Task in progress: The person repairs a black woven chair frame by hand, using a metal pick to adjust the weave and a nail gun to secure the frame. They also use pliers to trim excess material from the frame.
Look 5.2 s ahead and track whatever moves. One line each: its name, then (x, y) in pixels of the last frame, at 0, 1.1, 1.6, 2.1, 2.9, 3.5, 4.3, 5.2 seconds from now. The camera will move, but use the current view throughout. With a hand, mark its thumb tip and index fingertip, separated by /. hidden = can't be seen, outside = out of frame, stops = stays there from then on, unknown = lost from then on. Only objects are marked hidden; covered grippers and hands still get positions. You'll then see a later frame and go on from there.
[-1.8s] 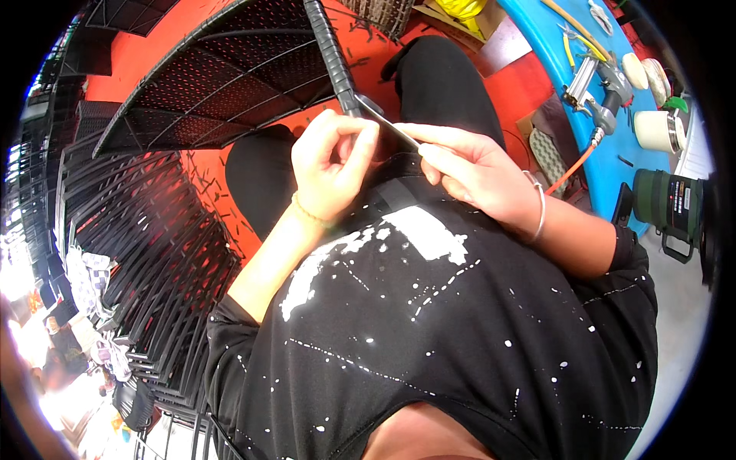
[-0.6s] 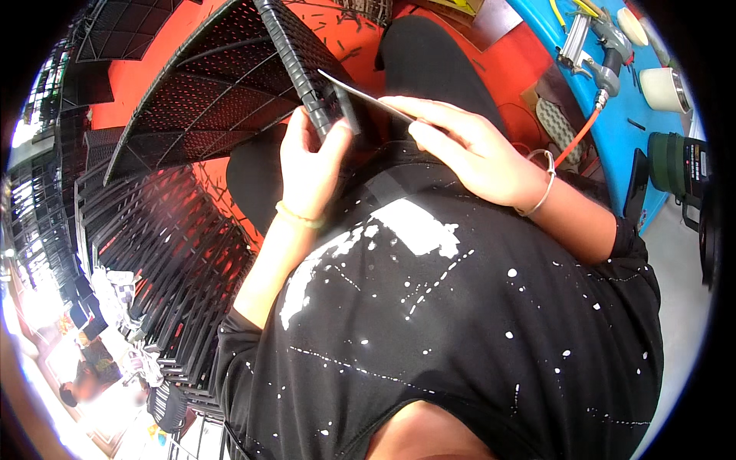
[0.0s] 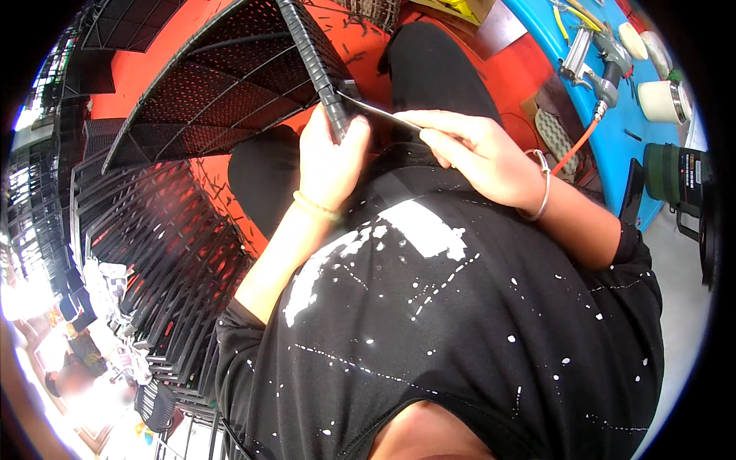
black woven chair frame: (236, 86) (224, 91) (220, 87) (210, 78) (194, 102) (227, 83) (215, 96) (240, 88)
metal weaving pick: (389, 116) (380, 118) (370, 109) (405, 95) (405, 103) (400, 78) (376, 61) (367, 58)
left hand: (362, 117)/(357, 99) (348, 108)/(352, 97) (341, 93)/(347, 98) (372, 72)/(366, 79) (367, 91)/(359, 95) (178, 81)/(145, 74) (186, 103)/(173, 106) (170, 60)/(178, 73)
right hand: (427, 139)/(404, 122) (417, 148)/(395, 127) (397, 136)/(378, 120) (417, 108)/(398, 89) (427, 113)/(404, 100) (397, 124)/(407, 108) (377, 110)/(388, 86) (379, 103)/(386, 88)

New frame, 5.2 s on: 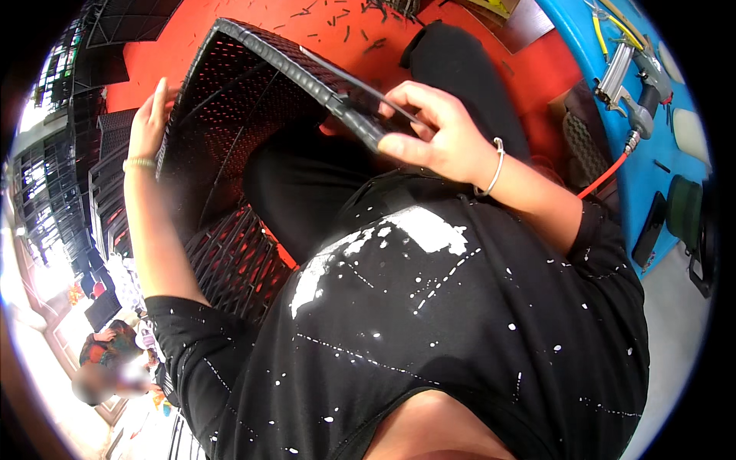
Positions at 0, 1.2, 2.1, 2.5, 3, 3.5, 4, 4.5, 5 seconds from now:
black woven chair frame: (236, 121) (287, 84) (304, 89) (253, 89) (234, 104) (236, 99) (234, 97) (235, 96) (221, 103)
metal weaving pick: (368, 89) (394, 86) (415, 76) (428, 123) (430, 100) (433, 98) (419, 100) (420, 98) (390, 103)
left hand: (163, 86)/(176, 92) (214, 43)/(219, 35) (285, 23)/(306, 22) (291, 14)/(313, 11) (288, 11)/(309, 13) (293, 12)/(314, 14) (294, 10)/(314, 12) (295, 3)/(313, 7) (287, 6)/(302, 9)
right hand: (380, 150)/(392, 122) (414, 107)/(416, 121) (442, 110)/(427, 70) (505, 155)/(474, 122) (490, 135)/(469, 108) (480, 120)/(462, 104) (463, 133)/(442, 120) (456, 129)/(437, 108) (419, 124)/(414, 167)

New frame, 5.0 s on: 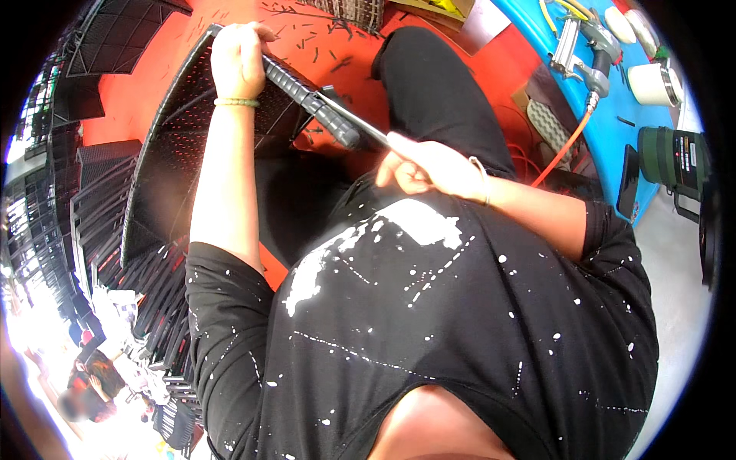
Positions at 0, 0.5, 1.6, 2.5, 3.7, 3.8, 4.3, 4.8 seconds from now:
black woven chair frame: (193, 132) (207, 146) (194, 163) (199, 169) (199, 173) (199, 177) (196, 179) (204, 162)
metal weaving pick: (359, 122) (396, 133) (395, 135) (413, 130) (408, 113) (403, 113) (463, 65) (369, 143)
left hand: (256, 31)/(270, 35) (271, 46)/(282, 47) (333, 126)/(313, 91) (346, 134)/(314, 101) (344, 32)/(329, 63) (340, 33)/(327, 63) (328, 34)/(323, 60) (313, 42)/(310, 72)
right hand: (389, 139)/(388, 184) (430, 150)/(447, 184) (422, 148)/(438, 177) (427, 145)/(433, 164) (425, 136)/(439, 148) (418, 132)/(434, 150) (468, 52)/(469, 107) (388, 155)/(412, 175)

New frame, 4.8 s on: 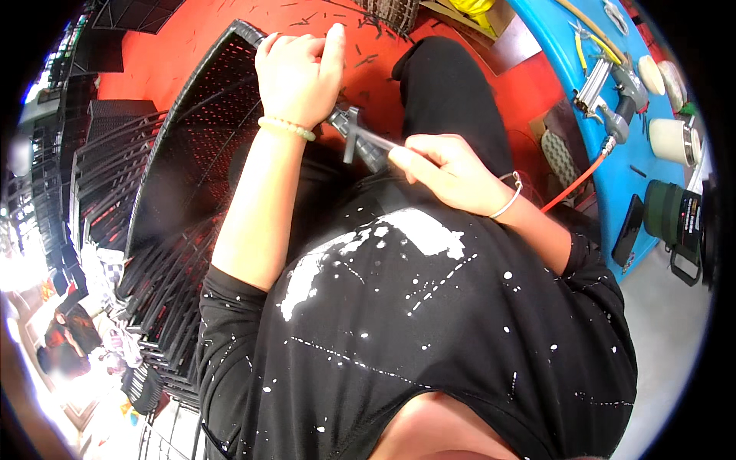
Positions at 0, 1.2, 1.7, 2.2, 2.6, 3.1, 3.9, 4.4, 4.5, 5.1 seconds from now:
black woven chair frame: (213, 132) (224, 128) (242, 109) (238, 114) (233, 113) (231, 108) (265, 84) (279, 69) (284, 67) (247, 99)
metal weaving pick: (377, 140) (373, 131) (372, 135) (383, 72) (413, 61) (380, 78) (376, 84) (376, 94) (366, 93) (343, 109)
left hand: (341, 33)/(332, 61) (339, 37)/(336, 62) (336, 34)/(336, 62) (324, 28)/(344, 64) (319, 29)/(341, 57) (310, 44)/(323, 39) (320, 142)/(309, 131) (327, 92)/(307, 123) (323, 90)/(307, 123) (334, 141)/(318, 172)
right hand: (394, 156)/(414, 179) (390, 142)/(411, 173) (381, 141)/(404, 184) (386, 97)/(392, 125) (386, 103)/(383, 88) (374, 114)/(362, 112) (372, 116)/(362, 115) (362, 137)/(356, 111) (352, 153)/(354, 110) (331, 179)/(353, 148)

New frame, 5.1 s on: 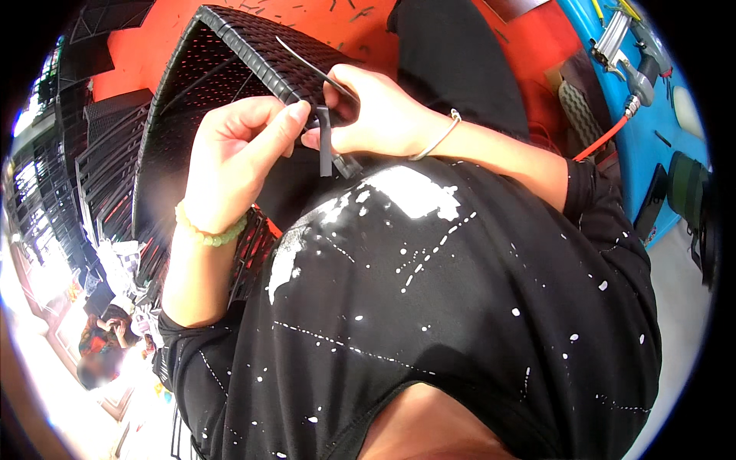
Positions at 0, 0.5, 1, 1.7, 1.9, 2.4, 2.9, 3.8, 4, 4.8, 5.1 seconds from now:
black woven chair frame: (207, 86) (210, 79) (189, 138) (273, 94) (260, 94) (200, 115) (216, 118) (238, 106) (236, 109) (222, 89) (215, 86)
metal weaving pick: (320, 72) (327, 69) (344, 72) (357, 38) (367, 35) (327, 76) (321, 53) (331, 64) (340, 42) (354, 79) (354, 92)
left hand: (304, 113)/(291, 149) (296, 101)/(279, 141) (312, 126)/(318, 155) (339, 102)/(342, 132) (326, 114)/(338, 140) (301, 124)/(296, 122) (308, 138)/(307, 131) (325, 138)/(341, 141) (332, 133)/(349, 133) (326, 136)/(336, 127) (319, 137)/(322, 117)
right hand: (314, 151)/(339, 111) (325, 145)/(344, 109) (347, 147)/(361, 108) (367, 96)/(365, 75) (371, 97)/(364, 69) (338, 112)/(323, 100) (328, 105)/(326, 79) (344, 116)/(342, 97) (355, 104)/(350, 86) (348, 122)/(336, 100) (352, 128)/(344, 101)

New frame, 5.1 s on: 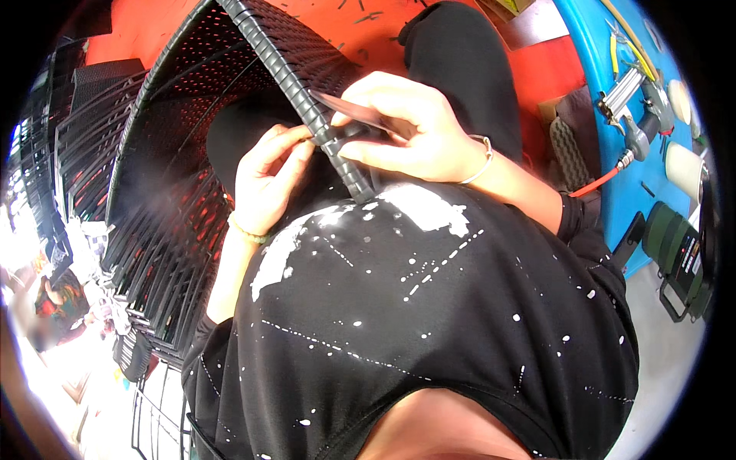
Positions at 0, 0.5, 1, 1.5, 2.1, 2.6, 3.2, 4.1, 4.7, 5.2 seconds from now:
black woven chair frame: (207, 80) (197, 99) (199, 93) (203, 88) (198, 90) (210, 78) (217, 81) (224, 73) (226, 75) (211, 80)
metal weaving pick: (360, 114) (379, 119) (381, 124) (381, 129) (386, 133) (388, 135) (356, 123) (353, 107) (359, 105) (375, 99)
left hand: (310, 152)/(316, 130) (304, 137)/(318, 125) (305, 131)/(328, 134) (299, 146)/(326, 129) (319, 141)/(336, 135) (319, 144)/(335, 133) (297, 170)/(312, 157) (292, 161)/(303, 152) (272, 158)/(312, 129) (304, 156)/(298, 115)
right hand: (351, 153)/(347, 122) (366, 149)/(350, 116) (364, 154)/(349, 122) (363, 153)/(348, 121) (371, 140)/(348, 122) (375, 147)/(346, 126) (352, 171)/(331, 147) (359, 159)/(337, 140) (358, 149)/(336, 134) (352, 147)/(339, 125)

